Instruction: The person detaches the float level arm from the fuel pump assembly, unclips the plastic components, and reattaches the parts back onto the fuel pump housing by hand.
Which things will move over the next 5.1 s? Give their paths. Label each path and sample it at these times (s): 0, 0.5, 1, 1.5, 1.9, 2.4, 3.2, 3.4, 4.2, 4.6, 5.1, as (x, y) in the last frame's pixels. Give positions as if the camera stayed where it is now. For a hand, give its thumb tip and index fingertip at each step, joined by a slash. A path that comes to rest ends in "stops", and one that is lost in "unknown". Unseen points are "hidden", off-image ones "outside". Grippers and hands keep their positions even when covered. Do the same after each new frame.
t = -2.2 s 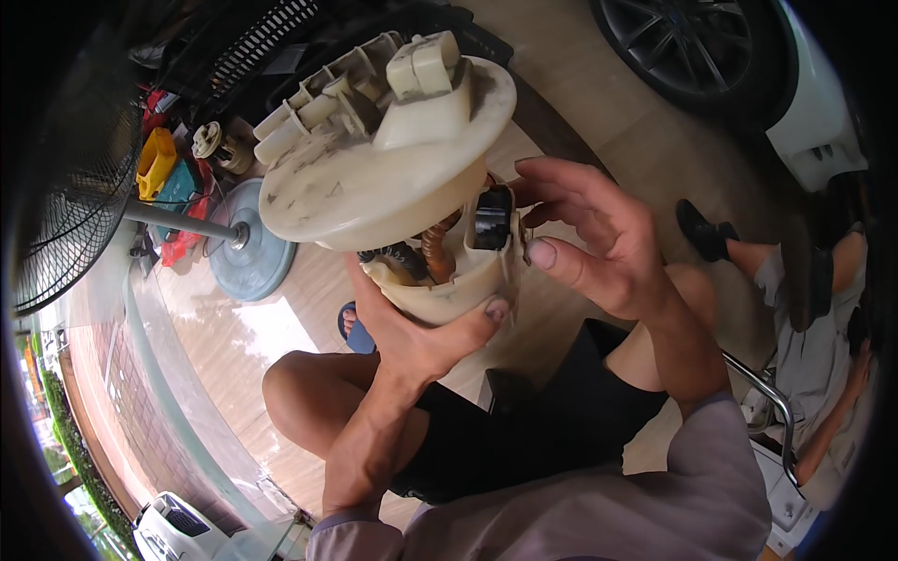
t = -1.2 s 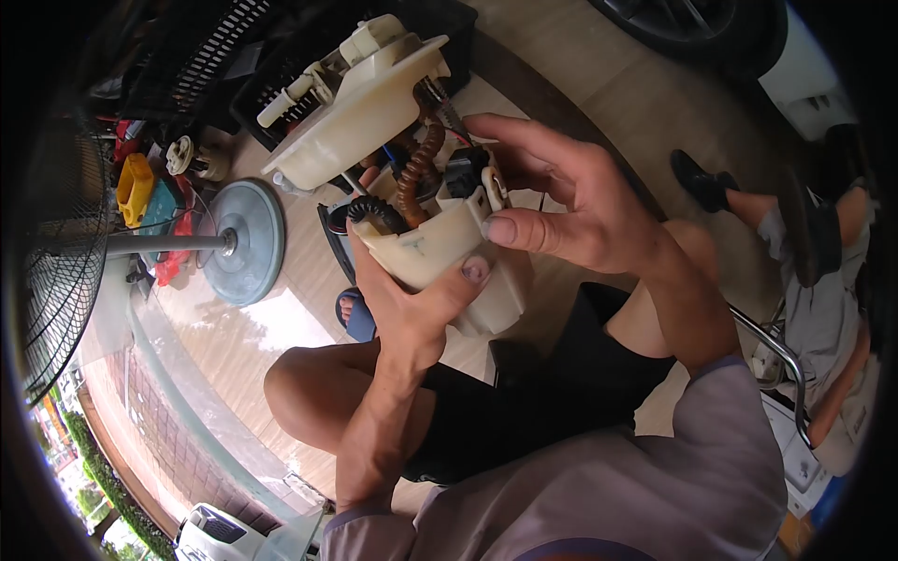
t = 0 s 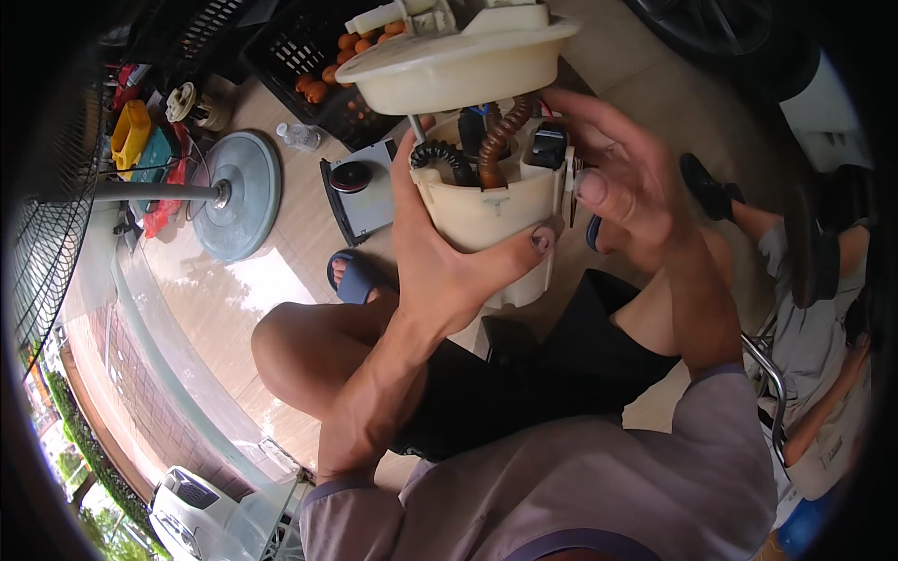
white plastic fuel pump assembly: (480, 151) (562, 213) (554, 245) (553, 246) (551, 208) (527, 188) (503, 209) (515, 198) (581, 156) (592, 138) (597, 116)
left hand: (549, 234)/(430, 116) (575, 288)/(505, 179) (555, 308)/(509, 207) (542, 299)/(511, 205) (521, 269)/(508, 181) (414, 201)/(414, 146) (467, 198)/(455, 171) (483, 183)/(476, 146) (559, 199)/(572, 82) (604, 192)/(564, 65) (622, 168)/(569, 47)
right hand: (582, 185)/(545, 96) (684, 142)/(589, 58) (641, 258)/(557, 106) (596, 277)/(555, 129) (557, 254)/(553, 110) (531, 200)/(547, 101) (515, 213)/(509, 113) (518, 207)/(525, 97) (640, 97)/(629, 40) (731, 69)/(661, 31) (706, 85)/(630, 23)

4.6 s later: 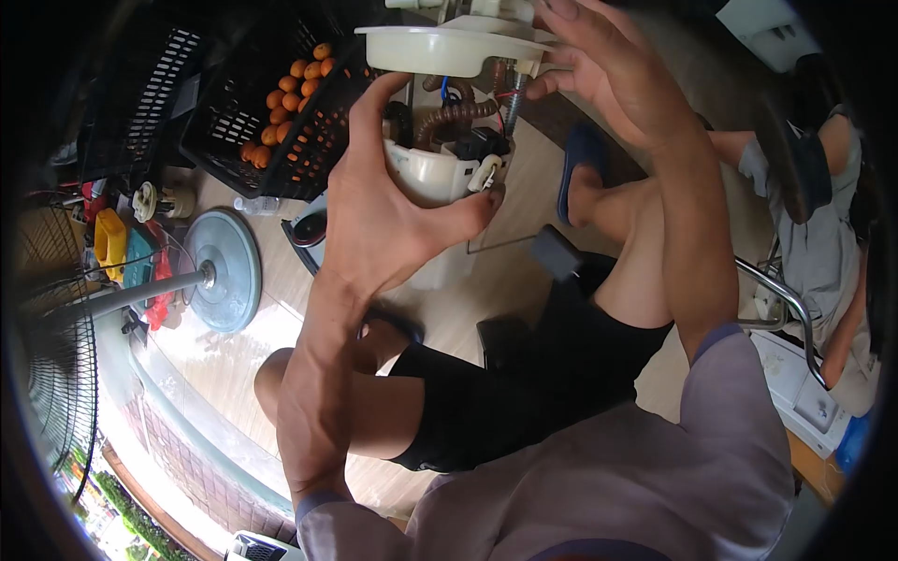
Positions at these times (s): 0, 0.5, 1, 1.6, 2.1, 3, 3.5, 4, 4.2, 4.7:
white plastic fuel pump assembly: (446, 147) (426, 130) (433, 121) (428, 125) (421, 132) (443, 130) (440, 126) stops
left hand: (486, 196)/(404, 81) (444, 184)/(396, 62) (472, 207)/(402, 79) (447, 190)/(404, 105) (442, 181)/(420, 103) (446, 188)/(440, 103) (445, 181)/(440, 100) (443, 173)/(437, 99) (440, 168)/(430, 101) (438, 173)/(425, 102)
right hand: outside (527, 28)/outside (433, 100)/(409, 71) (415, 119)/(406, 92) (409, 138)/(403, 100) (435, 141)/(444, 82) (430, 138)/(443, 81) (429, 125)/(432, 86) (426, 118)/(425, 85) (422, 124)/(418, 95)

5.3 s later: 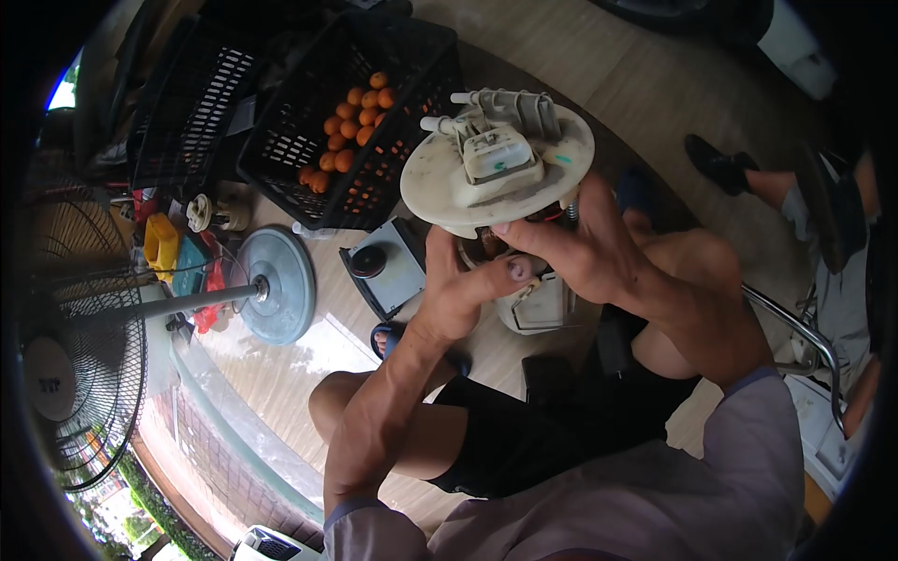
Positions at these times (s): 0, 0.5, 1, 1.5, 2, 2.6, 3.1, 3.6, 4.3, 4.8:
white plastic fuel pump assembly: (508, 213) (504, 216) (506, 214) (506, 216) (501, 214) (516, 223) (510, 227) (500, 224) (474, 236) (483, 234)
left hand: (519, 270)/(517, 185) (522, 276)/(510, 180) (519, 266)/(505, 177) (515, 257)/(497, 176) (515, 256)/(495, 174) (526, 248)/(484, 173) (523, 220)/(491, 167) (498, 192)/(488, 164) (448, 208)/(479, 176) (456, 200)/(473, 178)
right hand: (502, 230)/(495, 175) (498, 236)/(490, 184) (495, 224)/(484, 174) (494, 217)/(484, 172) (491, 217)/(479, 174) (495, 181)/(475, 176) (510, 152)/(486, 163) (522, 135)/(485, 151) (483, 203)/(444, 173) (495, 168)/(449, 169)

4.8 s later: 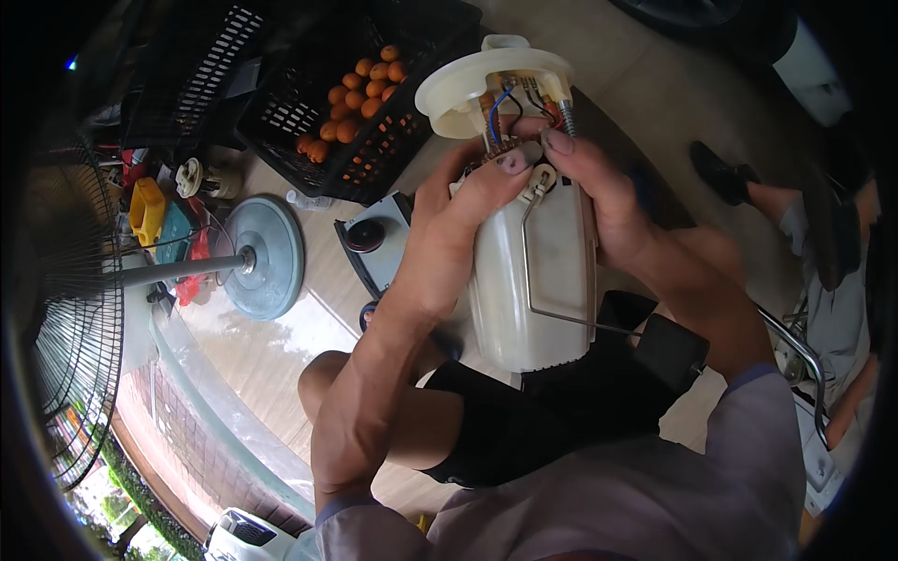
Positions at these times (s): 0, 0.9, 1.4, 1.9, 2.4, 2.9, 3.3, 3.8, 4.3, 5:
white plastic fuel pump assembly: (525, 203) (541, 199) (537, 200) (537, 207) (549, 213) (558, 210) (554, 210) (550, 210) (552, 212) (548, 204)
left hand: (514, 159)/(510, 147) (536, 161)/(524, 146) (476, 132)/(521, 134) (468, 157)/(500, 126) (462, 173)/(508, 129) (468, 166)/(513, 126) (460, 168)/(511, 125) (458, 166)/(509, 123) (471, 180)/(512, 132) (453, 181)/(518, 152)
right hand: (551, 134)/(492, 132) (576, 121)/(515, 120) (561, 120)/(504, 129) (547, 141)/(497, 139) (558, 172)/(518, 150) (574, 176)/(528, 145) (565, 174)/(524, 148) (557, 173)/(523, 148) (567, 186)/(526, 151) (558, 220)/(539, 167)

